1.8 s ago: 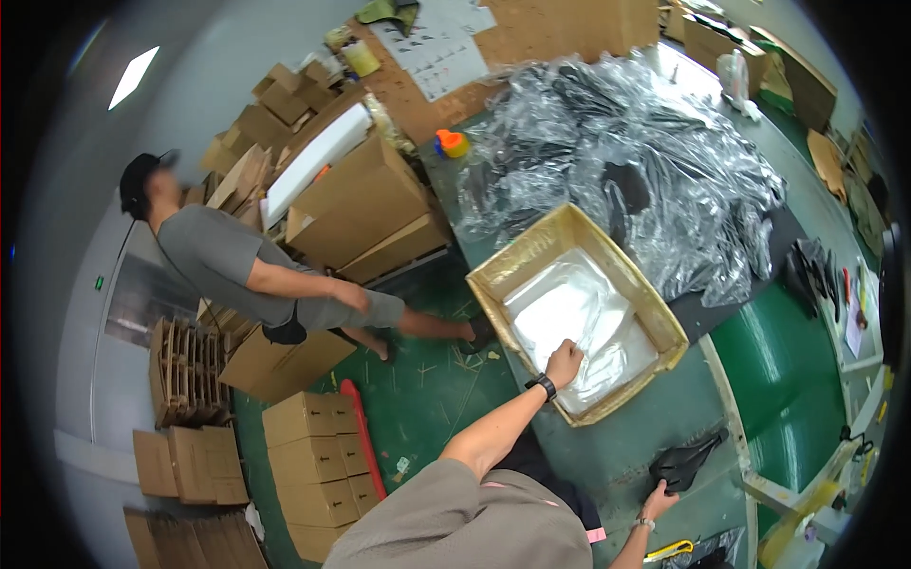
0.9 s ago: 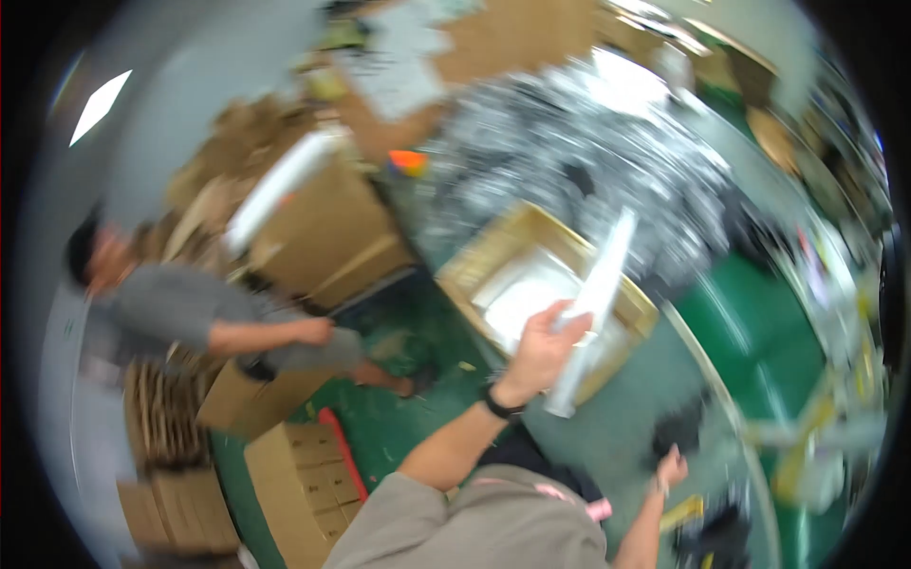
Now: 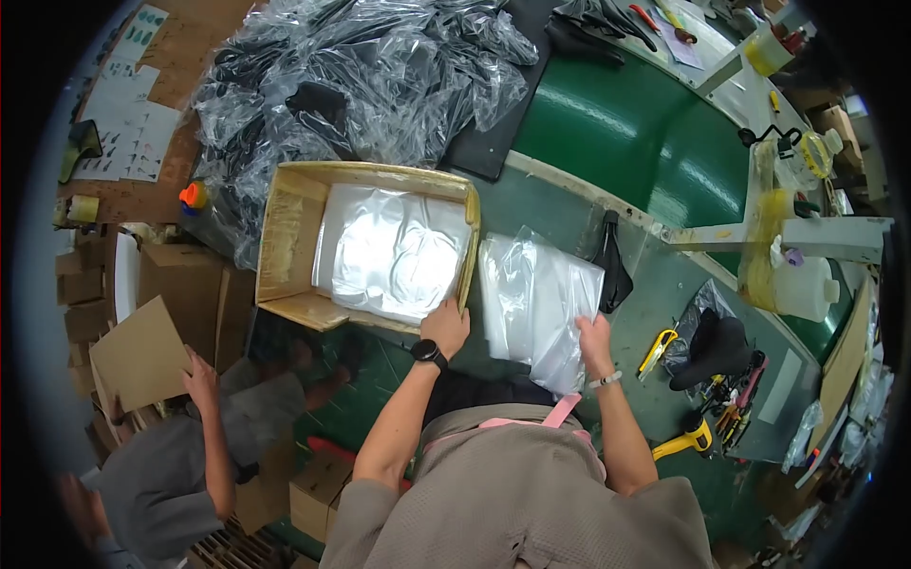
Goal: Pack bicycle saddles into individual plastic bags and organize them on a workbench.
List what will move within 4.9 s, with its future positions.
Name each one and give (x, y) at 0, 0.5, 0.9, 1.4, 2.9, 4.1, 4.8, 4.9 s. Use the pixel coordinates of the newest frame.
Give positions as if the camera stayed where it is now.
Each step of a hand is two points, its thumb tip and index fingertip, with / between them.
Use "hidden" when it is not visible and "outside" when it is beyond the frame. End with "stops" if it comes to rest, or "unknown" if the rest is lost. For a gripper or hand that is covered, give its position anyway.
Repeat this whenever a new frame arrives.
open cardboard box: (370, 249) (317, 241) stops
stack of clear plastic bags: (538, 306) (488, 320) (478, 310) (486, 306) stops
black bicycle saddle: (612, 267) (612, 267) (612, 267) (603, 269) (594, 274) (541, 247) hidden hidden
clear plastic bag: hidden hidden hidden hidden (521, 307) (542, 261) hidden hidden
left hand: (469, 314)/(453, 303) (385, 292)/(369, 279) (426, 295)/(405, 276) (508, 341)/(502, 313) (499, 303)/(505, 302) (519, 344)/(518, 338) (369, 177)/(358, 170) (366, 183)/(367, 180)
right hand: (579, 319)/(578, 310) (490, 328)/(481, 320) (529, 308)/(528, 300) (598, 243)/(620, 231) (568, 318)/(571, 323) (540, 308)/(536, 320) (520, 299)/(523, 290) (554, 245)/(562, 237)

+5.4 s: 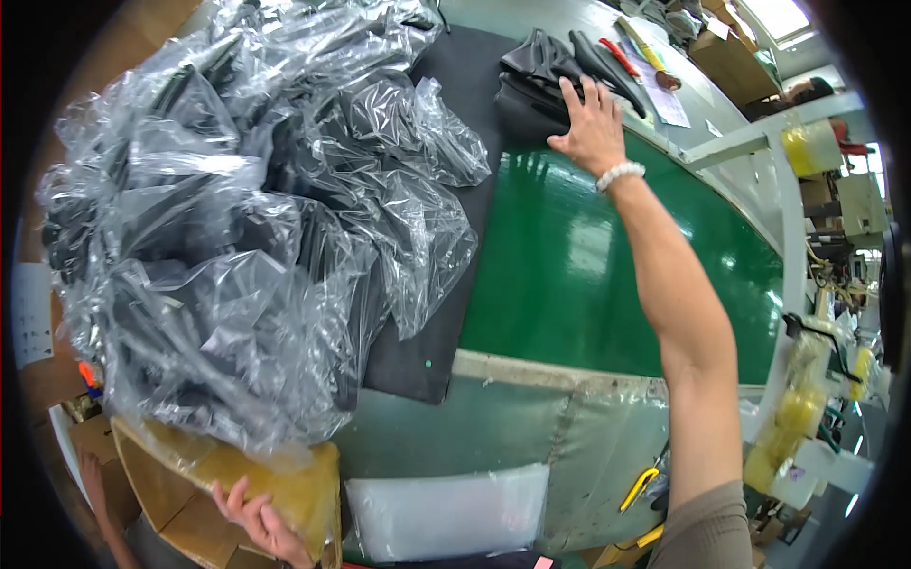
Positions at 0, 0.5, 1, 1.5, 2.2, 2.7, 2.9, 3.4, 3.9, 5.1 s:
black bicycle saddle: (530, 111) (542, 101) (540, 114) (551, 389) (583, 463) stops
black bicycle saddle: (534, 64) (533, 63) (532, 78) (556, 214) (556, 214) (537, 283) (524, 410) (511, 431) stops
black bicycle saddle: (561, 60) (556, 60) (565, 77) (602, 243) (602, 243) (569, 290) (582, 385) (550, 394) stops
black bicycle saddle: (605, 68) (605, 68) (605, 68) (605, 68) (605, 68) (605, 68) (605, 68) (605, 68) (587, 62) (600, 396)
left hand: (263, 509)/(268, 499) (262, 519)/(262, 507) (264, 512)/(263, 506) (273, 494)/(262, 477) (441, 363)/(419, 345) (444, 360)/(423, 340) (440, 360)/(422, 340) (443, 368)/(424, 349) (438, 374)/(418, 356) (441, 363)/(421, 342)
right hand: (558, 139)/(564, 81) (577, 122)/(560, 89) (573, 129)/(561, 109) (572, 394)/(565, 370) (587, 302)/(605, 270) (553, 271)/(557, 225) (535, 395)/(519, 369) (621, 142)/(650, 136) (612, 99)/(611, 97) (582, 447)/(566, 434)

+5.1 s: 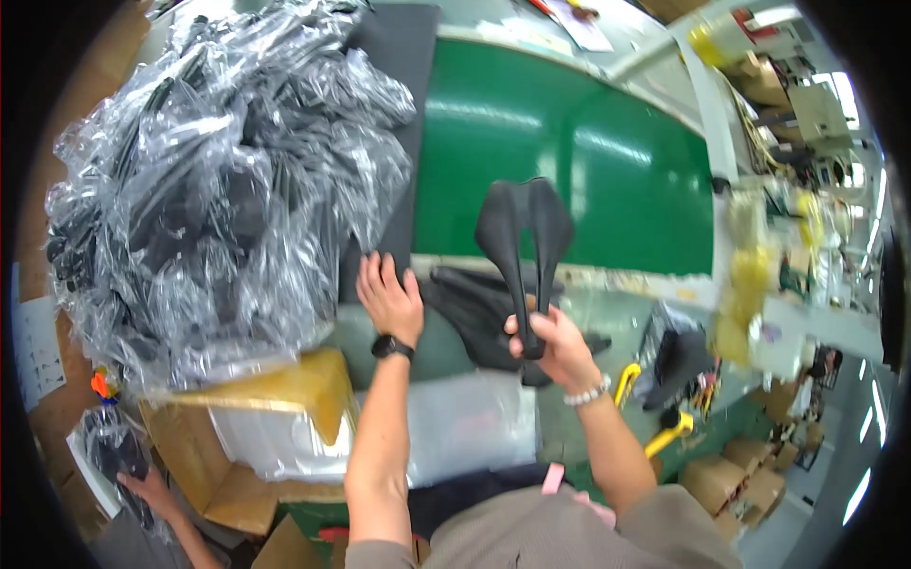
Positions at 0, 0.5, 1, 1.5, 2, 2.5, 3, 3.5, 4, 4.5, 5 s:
black bicycle saddle: (555, 363) (555, 363) (555, 363) (555, 363) (555, 363) (555, 363) (553, 344) (555, 389) (518, 373) (528, 425) (529, 428)
black bicycle saddle: (524, 249) (592, 408) (558, 443) (502, 437) (547, 500) hidden hidden hidden hidden hidden hidden
clear plastic bag: hidden hidden (470, 410) (490, 446) (522, 409) hidden hidden hidden hidden hidden hidden
left hand: (408, 272)/(388, 257) (524, 421)/(511, 415) (497, 415)/(500, 415) (534, 462)/(535, 455) (505, 504)/(506, 489) (265, 420)/(269, 399) (519, 417)/(506, 408) (504, 414)/(503, 410) (502, 429)/(503, 427) (479, 415)/(478, 410) (505, 402)/(505, 405)
right hand: (535, 318)/(520, 311) (573, 439)/(578, 437) (554, 454)/(561, 443) (526, 446)/(529, 438) (531, 432)/(520, 441) (536, 404)/(539, 387) (577, 380)/(585, 362) (555, 436)/(562, 422) (518, 413)/(528, 407) (539, 461)/(552, 450) (546, 456)/(558, 445)

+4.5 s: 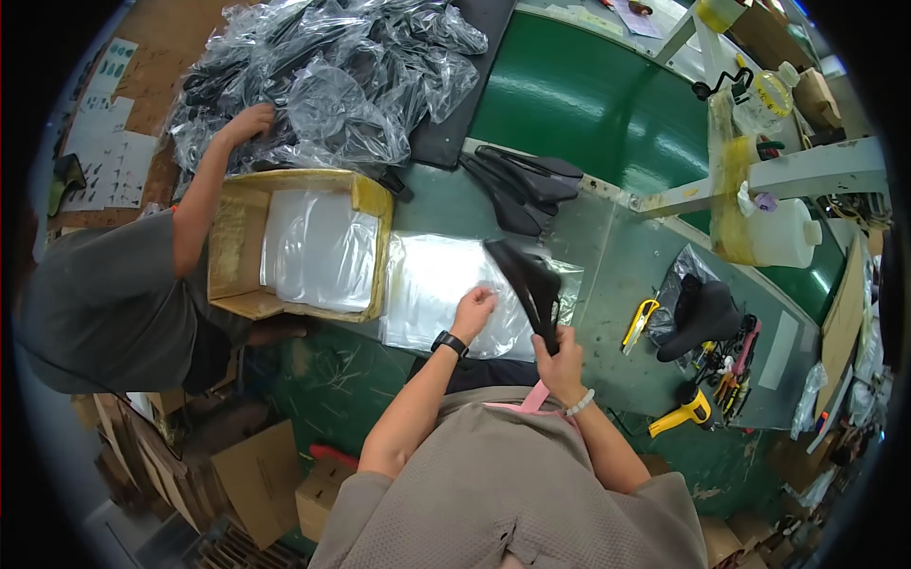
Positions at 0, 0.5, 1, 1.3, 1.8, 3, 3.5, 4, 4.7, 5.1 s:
black bicycle saddle: (531, 289) (535, 312) (534, 305) (529, 311) (527, 279) hidden hidden hidden hidden hidden
black bicycle saddle: (501, 195) (501, 195) (501, 195) (501, 195) (501, 195) (501, 195) (578, 257) (590, 268) (561, 291) (520, 301)
clear plastic bag: (505, 296) (506, 296) (503, 286) (498, 271) (512, 274) hidden hidden hidden hidden hidden
left hand: (493, 295)/(495, 294) (523, 305)/(523, 311) (548, 309)/(540, 311) (489, 267)/(490, 272) (501, 313)/(501, 306) (526, 329)/(522, 306) (533, 336)/(528, 324) (516, 325)/(520, 324) (497, 296)/(500, 299) (522, 300)/(522, 296)
right hand: (534, 337)/(551, 331) (546, 353)/(561, 346) (548, 355)/(561, 347) (552, 353)/(563, 343) (576, 311)/(564, 330) (477, 195)/(496, 186) (571, 295)/(582, 291) (566, 315)/(570, 317) (545, 333)/(566, 326) (537, 344)/(546, 328)

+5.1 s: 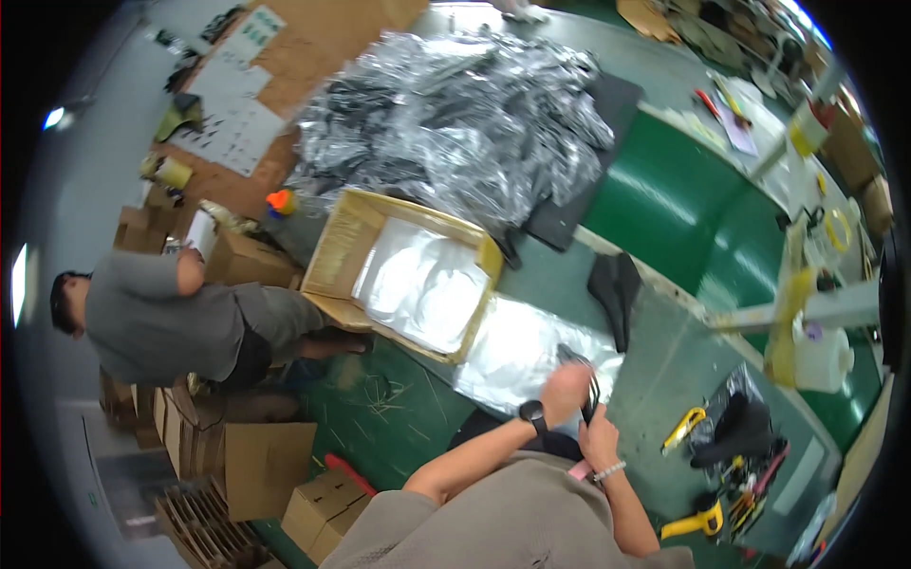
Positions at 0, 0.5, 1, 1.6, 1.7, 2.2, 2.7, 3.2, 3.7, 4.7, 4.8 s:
black bicycle saddle: (584, 381) (608, 331) (553, 282) hidden hidden hidden hidden hidden hidden hidden hidden
black bicycle saddle: (615, 292) (615, 292) (615, 292) (617, 288) (611, 285) (650, 380) (590, 372) (587, 381) (641, 347) hidden hidden
clear plastic bag: (562, 366) (597, 341) (559, 308) hidden hidden hidden hidden hidden hidden hidden hidden
clear plastic bag: hidden hidden hidden hidden hidden (561, 375) (554, 377) (573, 369) (635, 365) hidden hidden
left hand: (587, 381)/(587, 377) (594, 437)/(597, 434) (570, 309)/(575, 322) (590, 405)/(583, 384) (590, 418)/(585, 395) (585, 396)/(578, 395) (569, 386)/(572, 389) (585, 386)/(586, 386) (593, 451)/(595, 442) (510, 222)/(505, 196) (503, 219)/(499, 201)
right hand: (586, 424)/(598, 411) (631, 374)/(610, 385) (585, 376)/(577, 372) (612, 334)/(634, 315) (611, 330)/(626, 320) (630, 405)/(626, 413) (591, 415)/(607, 400) (593, 423)/(604, 407) (635, 377)/(622, 385) (518, 278)/(531, 258) (510, 275)/(523, 255)

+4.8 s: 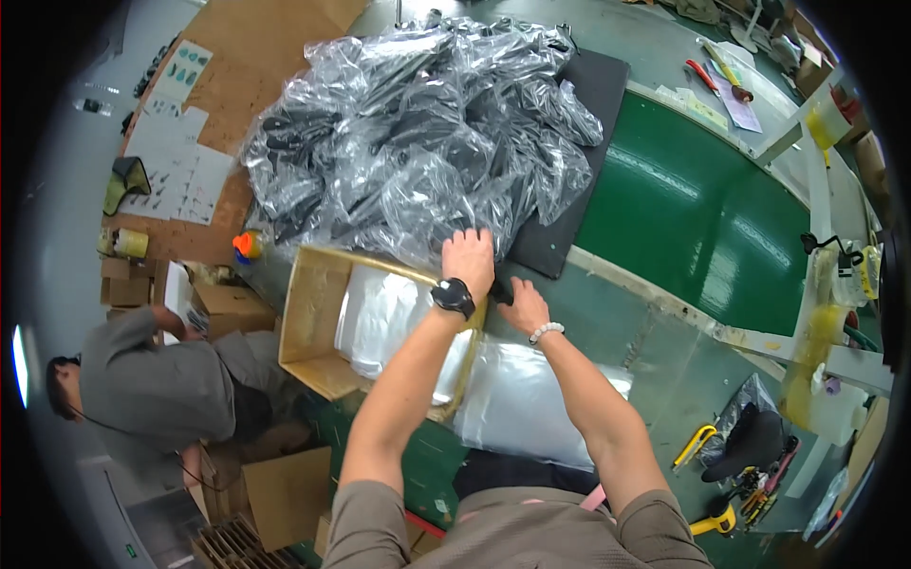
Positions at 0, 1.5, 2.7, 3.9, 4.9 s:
open cardboard box: (377, 330) (377, 330) (377, 330) (548, 405) (579, 419)
stack of clear plastic bags: (538, 404) (544, 400) (533, 420) (492, 437) (492, 437)
black saddle in clear plastic bag: hidden hidden hidden (395, 285) (432, 295)
left hand: (488, 258)/(481, 238) (495, 413)/(464, 396) (474, 417)/(465, 402) (436, 420)/(436, 400) (404, 238)/(395, 212)
right hand: (503, 311)/(516, 286) (617, 411)/(647, 404) (578, 426)/(587, 413) (615, 453)/(622, 451) (461, 341)/(470, 312)

